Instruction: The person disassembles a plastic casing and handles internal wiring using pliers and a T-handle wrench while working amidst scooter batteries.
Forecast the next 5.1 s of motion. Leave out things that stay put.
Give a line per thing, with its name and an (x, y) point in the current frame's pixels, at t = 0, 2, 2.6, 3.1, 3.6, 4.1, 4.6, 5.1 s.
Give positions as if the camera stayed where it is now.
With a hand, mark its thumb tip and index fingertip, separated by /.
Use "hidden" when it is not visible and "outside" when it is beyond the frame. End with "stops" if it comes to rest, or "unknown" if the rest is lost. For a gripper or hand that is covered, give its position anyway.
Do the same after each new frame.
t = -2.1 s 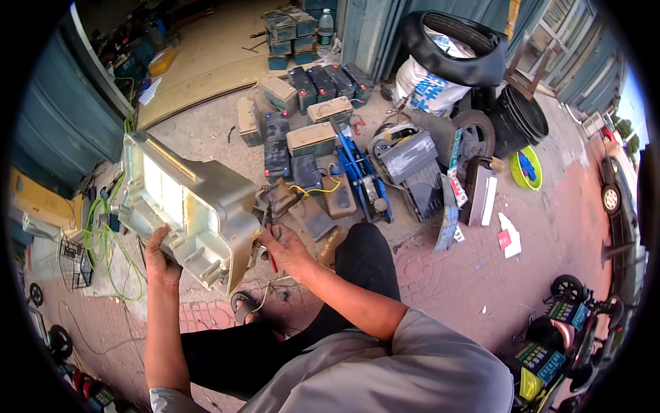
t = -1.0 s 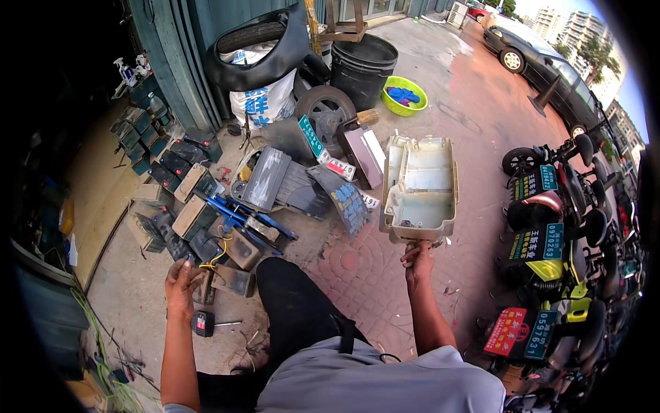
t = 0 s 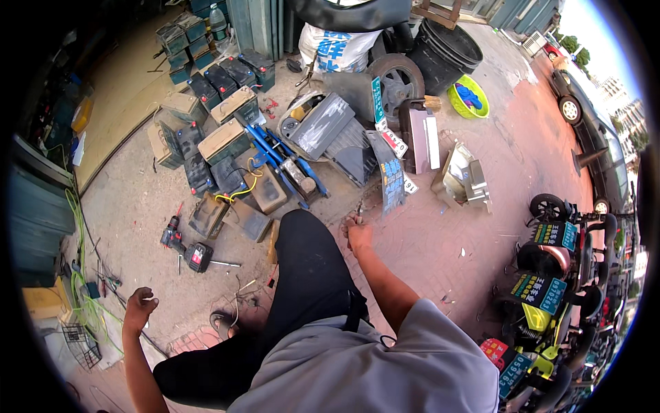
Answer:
red-handled pliers: (358, 215) (293, 214) (291, 214) (290, 212) (298, 205) (297, 206) (294, 209) (275, 218)
white wire piece: (240, 294) (261, 268) (238, 252) (184, 198) stops
thin red wire piece: hidden (196, 354) (196, 354) (196, 354) (196, 354) (200, 349) (190, 295) (190, 184)
left hand: (156, 303)/(150, 291) (256, 294)/(247, 287) (223, 283)/(218, 278) (166, 274)/(162, 271) (213, 355)/(211, 357) (208, 348)/(207, 351) (173, 305)/(177, 305) (164, 289)/(156, 288)
right hand: (349, 220)/(349, 218) (295, 218)/(297, 211) (294, 218)/(294, 211) (294, 218)/(293, 210) (297, 212)/(299, 200) (298, 213)/(300, 200) (296, 216)/(295, 204) (276, 223)/(275, 213)

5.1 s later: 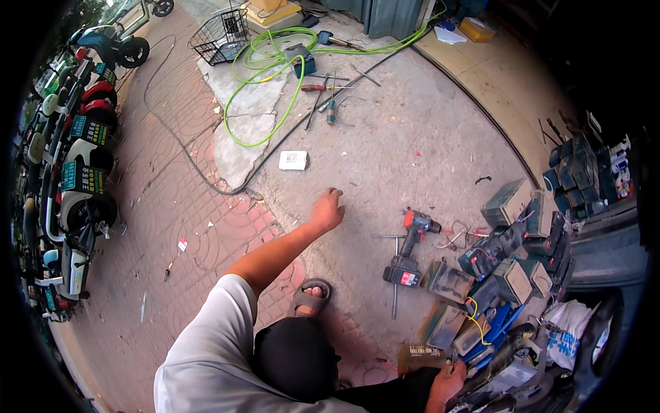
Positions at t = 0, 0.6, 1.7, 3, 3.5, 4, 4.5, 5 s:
red-handled pliers: (453, 362) (414, 350) (450, 361) (447, 343) (428, 360) (352, 412) (95, 301) (120, 150)
left hand: (342, 208)/(340, 193) (338, 136)/(341, 126) (422, 310)/(454, 301) (441, 358)/(443, 355) (423, 377)/(417, 373) outside (49, 299)/(120, 360) (102, 182)/(95, 190)
right hand: (450, 365)/(457, 361) (409, 357)/(416, 354) (456, 356)/(456, 348) (409, 357)/(419, 373) (400, 358)/(406, 371) outside/(320, 410) outside (462, 396)/(452, 408)

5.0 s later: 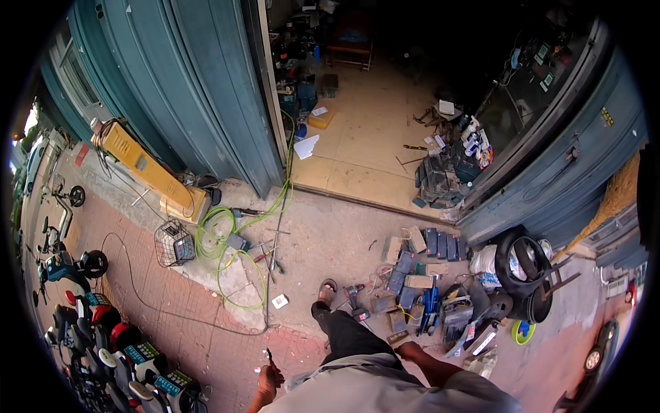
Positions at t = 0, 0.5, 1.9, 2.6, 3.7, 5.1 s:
red-handled pliers: (270, 359) (240, 312) (323, 115) hidden hidden hidden
small wooden stool: (330, 85) (330, 85) (330, 85) (330, 85) (334, 82) (348, 45)
left hand: (273, 368)/(275, 370) (249, 305)/(253, 312) (327, 119)/(327, 120) (353, 74)/(351, 78) (365, 80)/(360, 83) (410, 99)/(414, 101)
right hand: (393, 350)/(398, 354) (357, 260)/(360, 263) (427, 152)/(429, 160) (381, 81)/(381, 83) (335, 83)/(338, 87) (347, 55)/(343, 55)

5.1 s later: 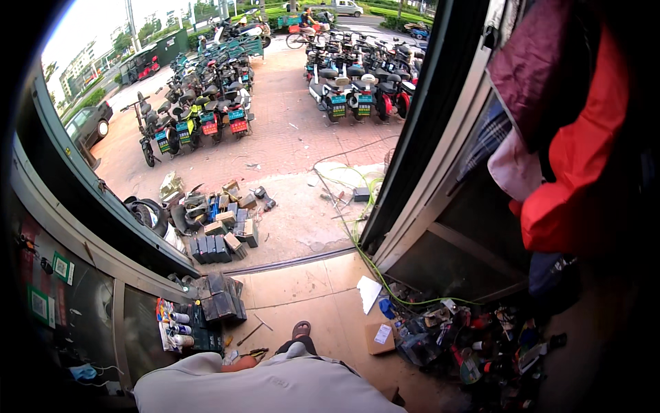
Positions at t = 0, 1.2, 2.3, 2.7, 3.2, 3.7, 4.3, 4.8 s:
red-handled pliers: hidden hidden (251, 172) (225, 151) (236, 127) (235, 144) (235, 164) (216, 169)
small wooden stool: (397, 399) (334, 218) (288, 126) (237, 118) (205, 140) (239, 152) (260, 155) hidden
left hand: (262, 363)/(257, 366) (241, 244)/(239, 250) (256, 170)/(256, 171) (230, 146)/(231, 149) (238, 120)/(240, 123) (240, 107)/(243, 107) (235, 163)/(236, 165) (217, 166)/(218, 168)
right hand: (382, 374)/(392, 378) (336, 226)/(347, 230) (292, 121)/(298, 118) (242, 112)/(244, 109) (209, 133)/(207, 133) (235, 146)/(235, 147) (254, 151)/(254, 154) (227, 177)/(227, 180)

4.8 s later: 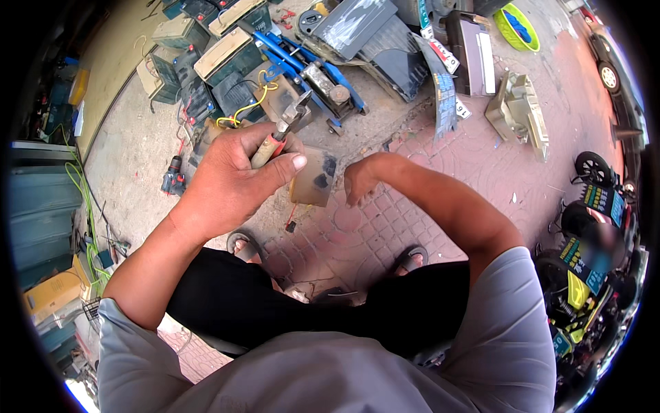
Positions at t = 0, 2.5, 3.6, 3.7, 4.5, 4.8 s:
red-handled pliers: (280, 131) (266, 161) (176, 211) (181, 199) (320, 217) (314, 213)
left hand: (297, 162)/(288, 161) (290, 183)/(277, 190) (153, 202)/(182, 173) (160, 200)/(187, 171) (296, 198)/(299, 195) (295, 198)/(298, 194)
right hand: (351, 210)/(357, 204) (461, 222)/(459, 230) (167, 224)/(170, 216) (178, 211)/(179, 204) (315, 236)/(316, 236) (312, 230)/(310, 231)

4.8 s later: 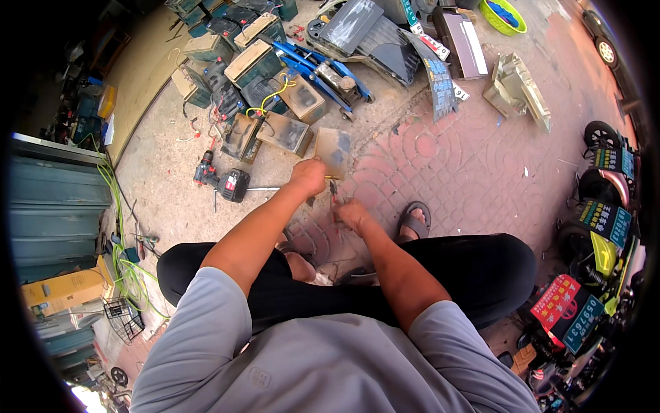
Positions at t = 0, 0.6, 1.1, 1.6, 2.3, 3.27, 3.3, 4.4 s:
right hand: (333, 212)/(332, 214) (332, 199)/(332, 213) (326, 196)/(329, 209) (336, 198)/(346, 208) (333, 204)/(332, 213) (334, 203)/(342, 219) (334, 203)/(341, 218) (323, 205)/(323, 208)

